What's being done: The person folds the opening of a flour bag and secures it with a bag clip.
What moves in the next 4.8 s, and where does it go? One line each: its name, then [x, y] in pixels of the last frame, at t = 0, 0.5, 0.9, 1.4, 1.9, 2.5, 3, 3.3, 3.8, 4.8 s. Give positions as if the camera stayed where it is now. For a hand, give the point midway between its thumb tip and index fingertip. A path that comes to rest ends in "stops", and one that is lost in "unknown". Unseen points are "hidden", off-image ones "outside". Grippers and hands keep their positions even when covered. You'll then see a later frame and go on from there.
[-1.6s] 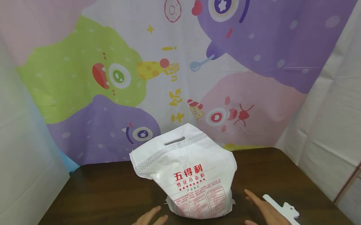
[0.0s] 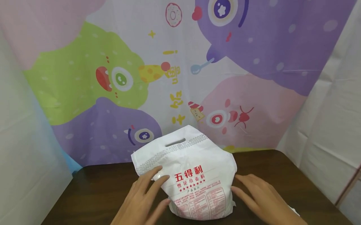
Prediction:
left hand: [169, 183] [168, 167] [171, 152] [169, 141] [172, 149] [173, 151] [173, 152] [173, 151] [173, 151] [177, 158]
right hand: [228, 180] [226, 177] [225, 174] [224, 175] [226, 171] [227, 168] [229, 169] [230, 169] [230, 168] [220, 166]

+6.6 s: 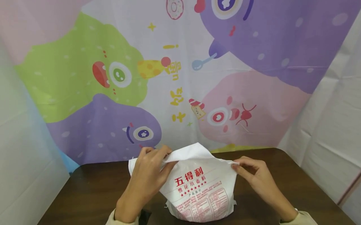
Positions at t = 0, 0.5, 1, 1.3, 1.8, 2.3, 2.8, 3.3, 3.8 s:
left hand: [173, 158] [173, 159] [170, 163] [170, 164] [163, 165] [167, 165] [166, 159] [175, 155] [190, 156]

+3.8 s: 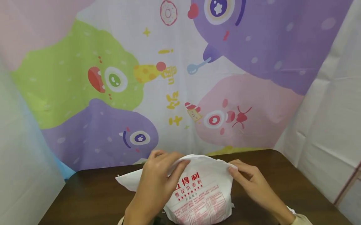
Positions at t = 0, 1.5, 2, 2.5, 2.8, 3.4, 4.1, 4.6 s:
left hand: [185, 160] [173, 153] [173, 154] [173, 152] [174, 151] [177, 164] [169, 163] [172, 166]

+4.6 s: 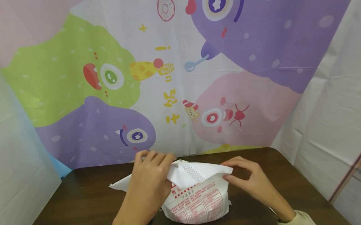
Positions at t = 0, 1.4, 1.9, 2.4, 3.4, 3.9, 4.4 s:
left hand: [168, 165] [177, 168] [175, 170] [173, 170] [171, 169] stops

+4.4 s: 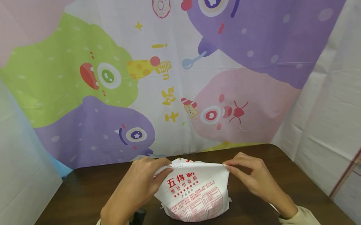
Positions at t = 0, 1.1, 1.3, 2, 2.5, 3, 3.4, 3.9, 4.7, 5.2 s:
left hand: [170, 166] [169, 168] [169, 169] [180, 168] [181, 165] [181, 164] [178, 167] [180, 166] stops
right hand: [222, 164] [201, 163] [192, 163] [189, 163] [191, 165] [192, 165] [194, 166] [197, 166] [201, 167] [207, 167]

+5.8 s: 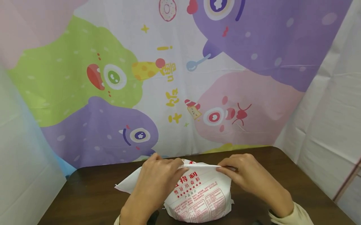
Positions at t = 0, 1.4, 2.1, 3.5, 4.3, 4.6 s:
right hand: [214, 167] [221, 166] [222, 165] [213, 166] stops

